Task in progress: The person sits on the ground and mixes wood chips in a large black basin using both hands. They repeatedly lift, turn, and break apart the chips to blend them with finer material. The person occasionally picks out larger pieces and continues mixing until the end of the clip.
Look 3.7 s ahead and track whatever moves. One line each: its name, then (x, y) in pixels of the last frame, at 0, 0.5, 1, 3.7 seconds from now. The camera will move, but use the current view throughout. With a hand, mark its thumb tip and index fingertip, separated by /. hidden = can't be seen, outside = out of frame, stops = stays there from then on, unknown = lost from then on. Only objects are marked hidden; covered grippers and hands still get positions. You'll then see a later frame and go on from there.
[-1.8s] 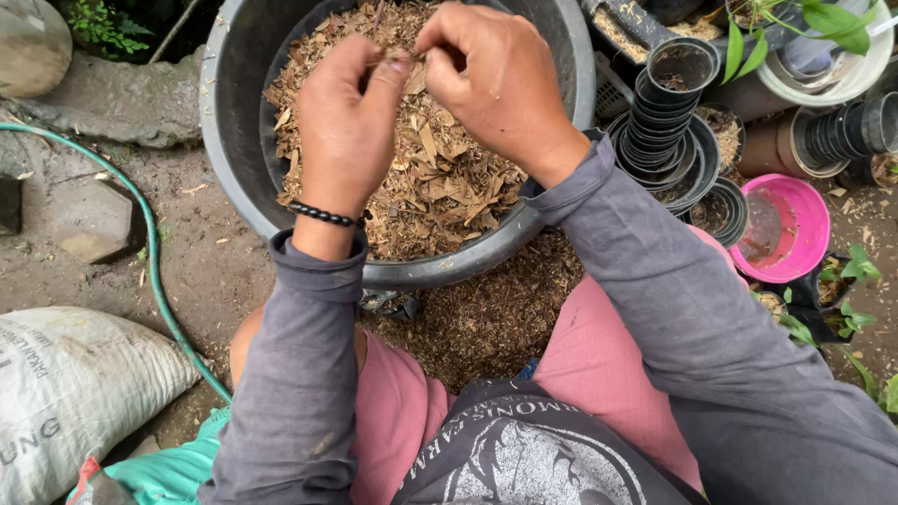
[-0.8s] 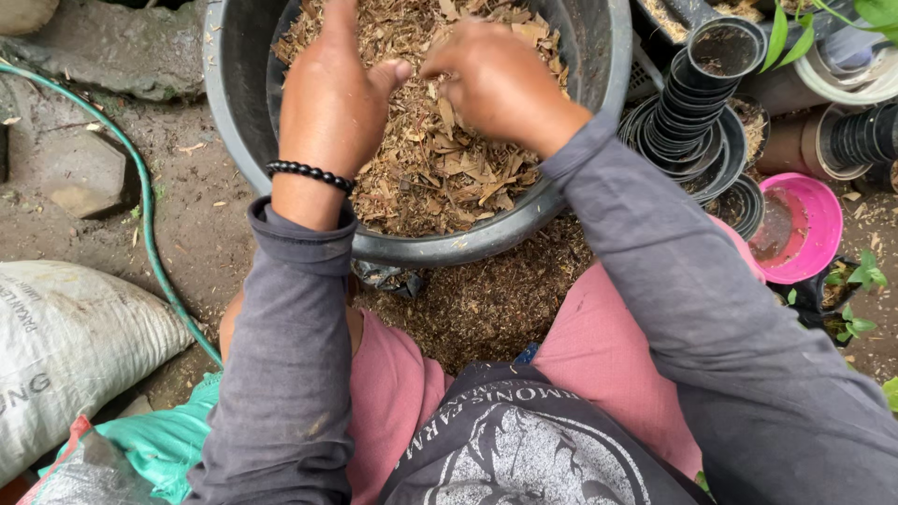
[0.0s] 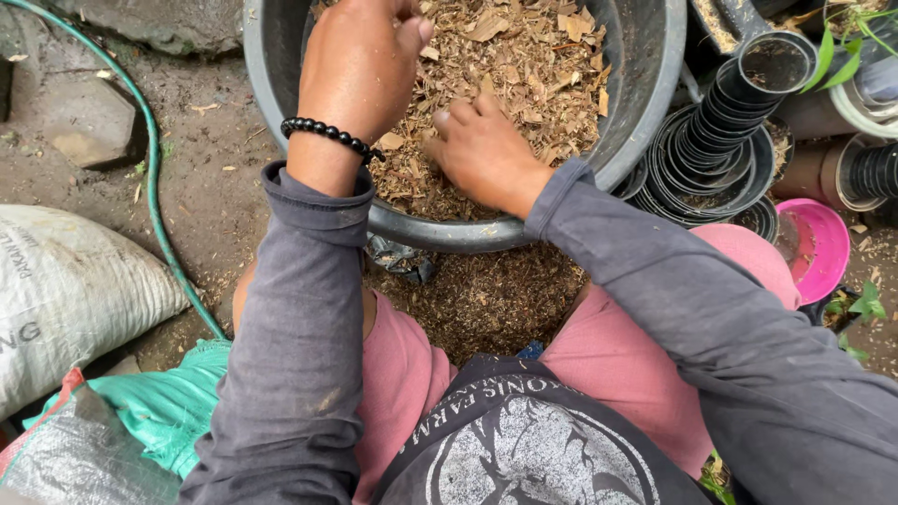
wood chip and dry leaf mix: (463, 77) (448, 124) (448, 124) (443, 114)
small bunch of woody bits: hidden (448, 51) (462, 34) hidden
left hand: (422, 23)/(409, 27) (441, 48)/(425, 57) (439, 33)/(429, 33) (419, 41)/(397, 42)
right hand: (443, 156)/(436, 141) (458, 66)/(454, 59) (479, 38)/(458, 38) (476, 112)/(465, 104)

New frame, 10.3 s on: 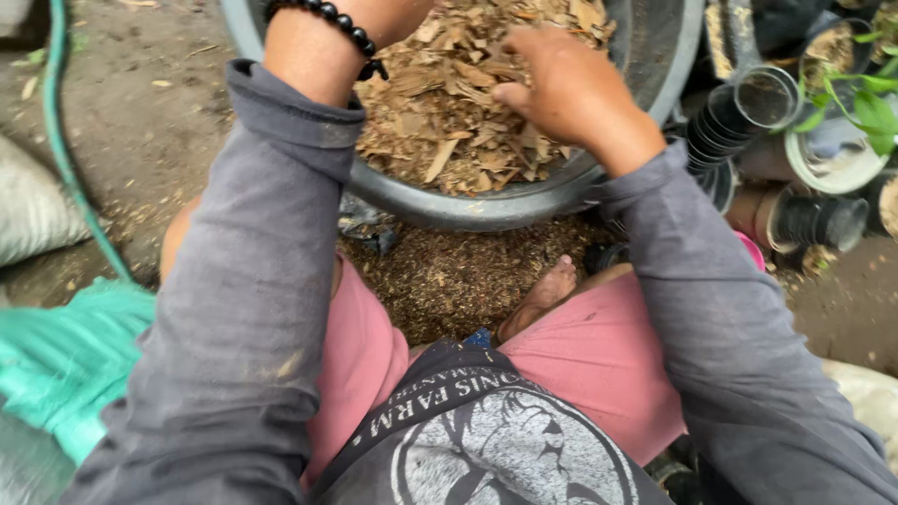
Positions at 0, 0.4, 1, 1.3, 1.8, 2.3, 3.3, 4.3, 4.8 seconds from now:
wood chip and dry leaf mix: (456, 84) (456, 84) (456, 84) (456, 84) (456, 84) (516, 34) (616, 11) (599, 7) outside
right hand: (502, 97)/(516, 43) (525, 107)/(532, 70) (387, 76)/(399, 48) (523, 59)/(530, 32) (536, 89)/(523, 59) (540, 112)/(538, 81) outside (589, 17)/outside outside

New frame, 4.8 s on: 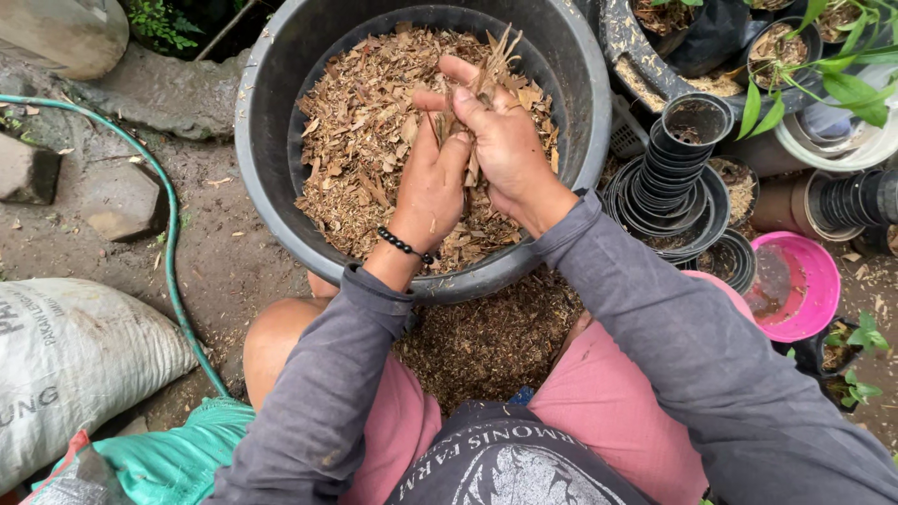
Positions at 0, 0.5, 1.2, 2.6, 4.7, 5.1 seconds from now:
wood chip and dry leaf mix: (428, 140) (432, 146) (431, 161) (434, 156) (440, 173) (436, 136)
left hand: (457, 134)/(459, 105) (464, 141)/(461, 137) (400, 102)/(408, 100) (390, 205)/(378, 178) (374, 120)/(331, 98) (436, 188)/(425, 173)
right hand: (461, 91)/(434, 70) (457, 92)/(431, 73) (430, 114)/(402, 78) (446, 208)/(440, 189) (400, 142)/(417, 108) (433, 191)/(429, 174)

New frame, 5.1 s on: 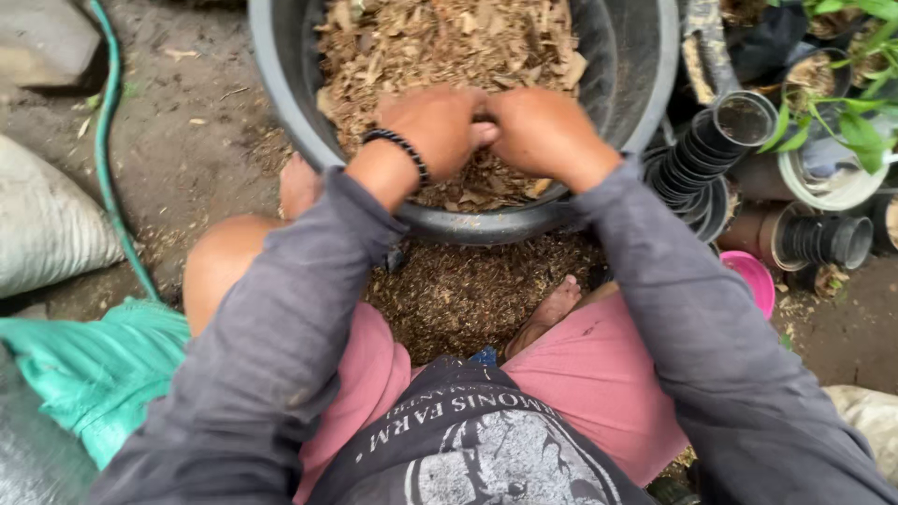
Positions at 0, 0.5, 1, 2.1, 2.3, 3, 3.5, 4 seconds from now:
wood chip and dry leaf mix: (449, 70) (462, 118) (468, 110) (457, 105) (472, 88) (459, 101) (477, 109) (460, 87)
left hand: (488, 129)/(474, 108) (500, 38)/(505, 52) (471, 32)/(451, 37) (449, 36)/(430, 48) outside/(404, 2) (387, 1)/(388, 15) (431, 153)/(420, 85) (458, 202)/(445, 184)
right hand: (480, 131)/(477, 111) (550, 33)/(533, 50) (547, 18)/(531, 39) (464, 46)/(517, 36) outside (492, 7)/(484, 14) (570, 141)/(558, 89) (485, 188)/(488, 171)

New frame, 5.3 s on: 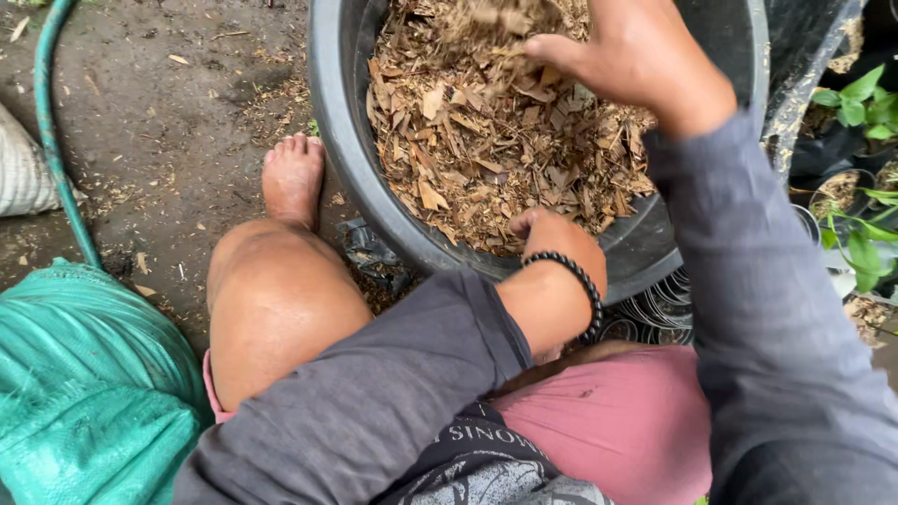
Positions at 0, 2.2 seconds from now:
wood chip and dry leaf mix: (498, 119) (545, 181)
left hand: (562, 298)/(560, 256) (592, 125)/(577, 109)
right hand: (540, 57)/(562, 16) (636, 142)/(636, 127)

